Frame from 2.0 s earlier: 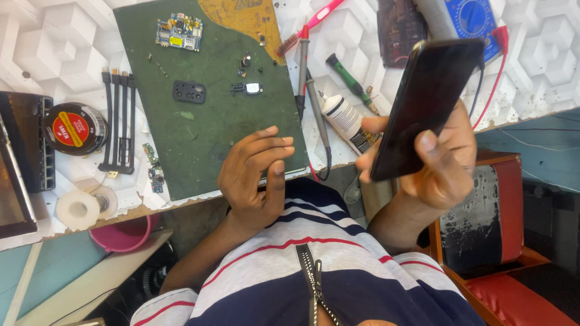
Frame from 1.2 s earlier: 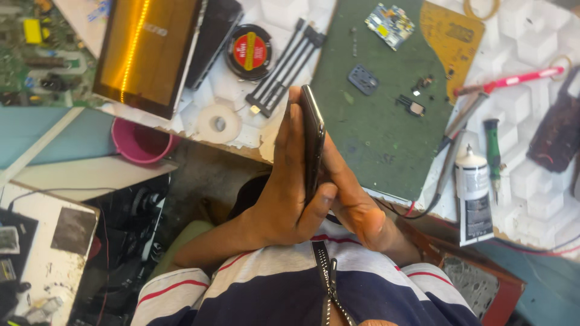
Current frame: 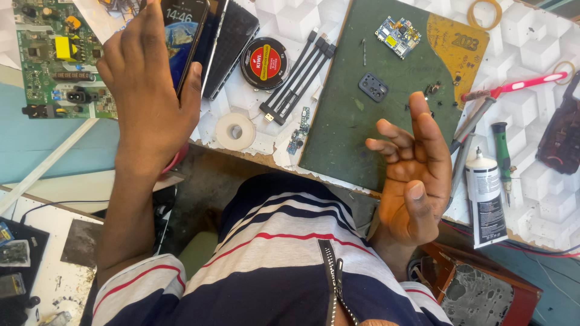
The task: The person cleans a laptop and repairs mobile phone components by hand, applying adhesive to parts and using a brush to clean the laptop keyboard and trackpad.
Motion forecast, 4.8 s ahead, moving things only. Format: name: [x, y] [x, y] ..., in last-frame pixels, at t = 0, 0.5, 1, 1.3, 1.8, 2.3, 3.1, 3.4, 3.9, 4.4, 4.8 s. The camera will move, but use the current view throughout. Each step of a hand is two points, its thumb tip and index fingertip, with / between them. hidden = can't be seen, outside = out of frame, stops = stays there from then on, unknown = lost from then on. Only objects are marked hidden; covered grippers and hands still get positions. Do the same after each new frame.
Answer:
black smartphone with Earth lock screen: [181, 41] [182, 53] stops
white adhesive tube: [485, 199] [485, 199] [485, 199] [485, 199] [485, 199] [485, 199] [380, 206] [260, 212] [257, 226] [297, 186] [310, 181]
small thin white phone part: [317, 92] [317, 92] hidden hidden hidden hidden hidden hidden hidden hidden [371, 156]
left hand: [198, 68]/[150, 9] [197, 74]/[151, 18] [192, 82]/[156, 23] [205, 90]/[155, 32] [428, 204]/[444, 180] [424, 182]/[431, 171] [411, 249]/[430, 200] [283, 243]/[304, 187] [281, 263]/[272, 196] [317, 212]/[305, 167] [328, 199]/[316, 159]
right hand: [414, 184]/[426, 120] [427, 184]/[434, 124] [460, 205]/[468, 148] [466, 205]/[472, 161] [403, 197]/[414, 182] [485, 208]/[516, 202] [382, 235]/[418, 216] [382, 224]/[385, 211] [329, 107]/[328, 83] [316, 85]/[332, 88] [368, 148]/[383, 136]

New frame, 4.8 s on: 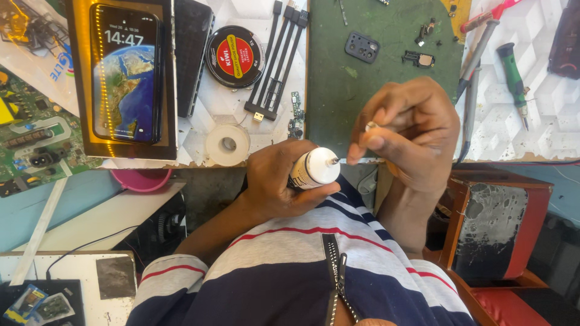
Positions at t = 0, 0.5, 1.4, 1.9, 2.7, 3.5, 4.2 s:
white adhesive tube: [314, 169] [320, 172] [326, 175] stops
small thin white phone part: [372, 128] [377, 168] [381, 170] [380, 172] [381, 173] [379, 172] hidden
left hand: [339, 186]/[315, 149] [345, 191]/[324, 144] [349, 192]/[331, 144] stops
right hand: [370, 127]/[383, 108] [388, 170]/[399, 154] [379, 172]/[376, 158] [376, 172]/[377, 161] [378, 171]/[377, 159] [370, 170]/[375, 158] [341, 183]/[369, 173]

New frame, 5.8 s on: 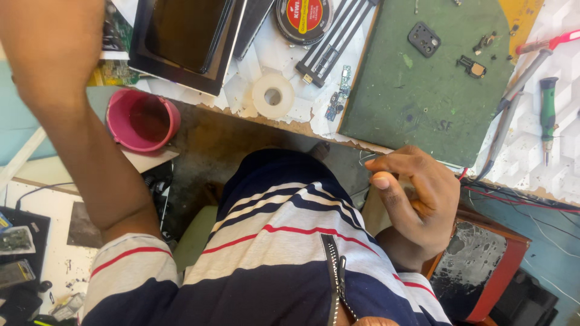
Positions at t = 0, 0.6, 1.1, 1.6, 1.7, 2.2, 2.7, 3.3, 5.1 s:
white adhesive tube: hidden outside [76, 30] hidden hidden hidden hidden hidden hidden
black and silver speaker module: [471, 66] [471, 66] [471, 66] [471, 66] [471, 66] [471, 66] [471, 74] [433, 104] [425, 106]
right hand: [381, 174]/[383, 165] [389, 179]/[391, 172] [371, 175]/[369, 162] outside [485, 279]/[551, 225] outside/[574, 148] [569, 173]/[553, 162] [556, 165]/[542, 157] [554, 167]/[542, 160]

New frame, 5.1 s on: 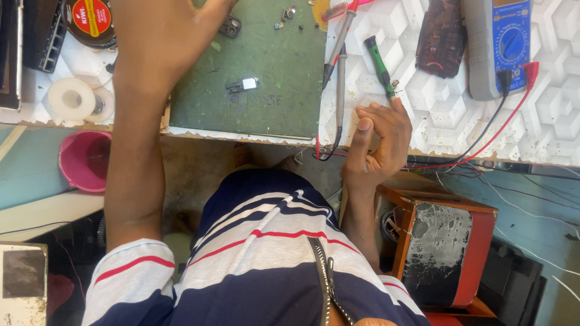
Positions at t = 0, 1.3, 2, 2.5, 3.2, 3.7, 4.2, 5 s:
dark phone camera cover plate: [229, 26] [225, 32] [129, 27] [124, 32] hidden hidden hidden hidden
right hand: [367, 117]/[361, 113] [361, 110]/[358, 105] [357, 108]/[353, 105] [363, 110]/[358, 105] [403, 246]/[379, 160] [416, 314]/[432, 254] [408, 205]/[448, 218] [407, 251]/[388, 240]

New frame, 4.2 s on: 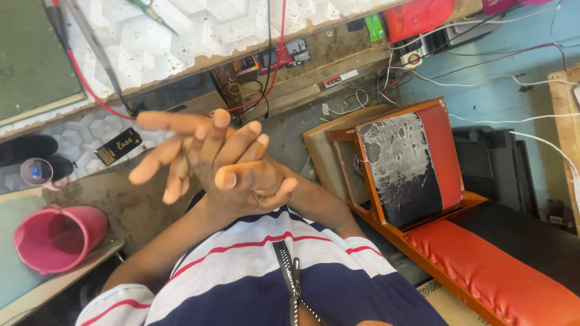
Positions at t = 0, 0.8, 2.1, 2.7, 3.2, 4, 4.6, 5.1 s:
small pinkish-red packet: [273, 58] [273, 58] hidden [325, 59] hidden hidden hidden hidden
left hand: [260, 185]/[240, 142] [284, 193]/[267, 167] [216, 137]/[216, 126] [240, 133]/[242, 123] [288, 137]/[288, 131] [285, 127]/[284, 121] [290, 126]/[289, 120] [285, 124]/[282, 118]
right hand: [212, 113]/[204, 96] [224, 161]/[216, 160] [301, 42]/[298, 37] [336, 43]/[335, 40] [302, 31]/[306, 29] [274, 44]/[279, 29] [270, 67]/[281, 56] [285, 60]/[289, 46]

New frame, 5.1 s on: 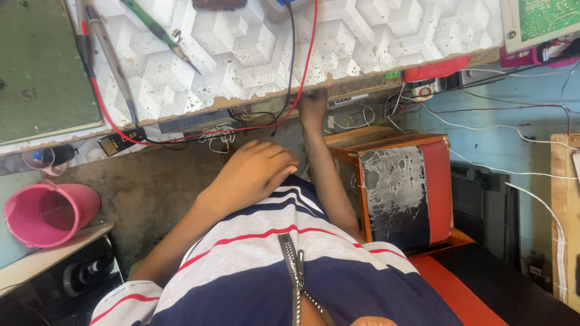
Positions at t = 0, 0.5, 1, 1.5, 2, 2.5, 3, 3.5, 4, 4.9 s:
dark smartphone with blank screen: hidden hidden [322, 93] [326, 97] [333, 106] [321, 129] [308, 136] [306, 138] [328, 132] [297, 94]
left hand: [294, 173]/[292, 165] [297, 174]/[296, 166] [296, 174]/[296, 165] [298, 174]/[298, 164] [301, 171]/[301, 165] [308, 137]/[317, 123] [282, 130]/[298, 117] [283, 132]/[297, 122] [302, 149]/[308, 142] [285, 92]/[295, 91]
right hand: [302, 91]/[308, 78] [312, 81]/[311, 72] [337, 81]/[330, 83] [329, 89]/[315, 91] [335, 107]/[322, 108] [346, 149]/[340, 134] [343, 193]/[330, 149] [326, 179]/[327, 135] [344, 134]/[343, 120] [308, 86]/[301, 86]

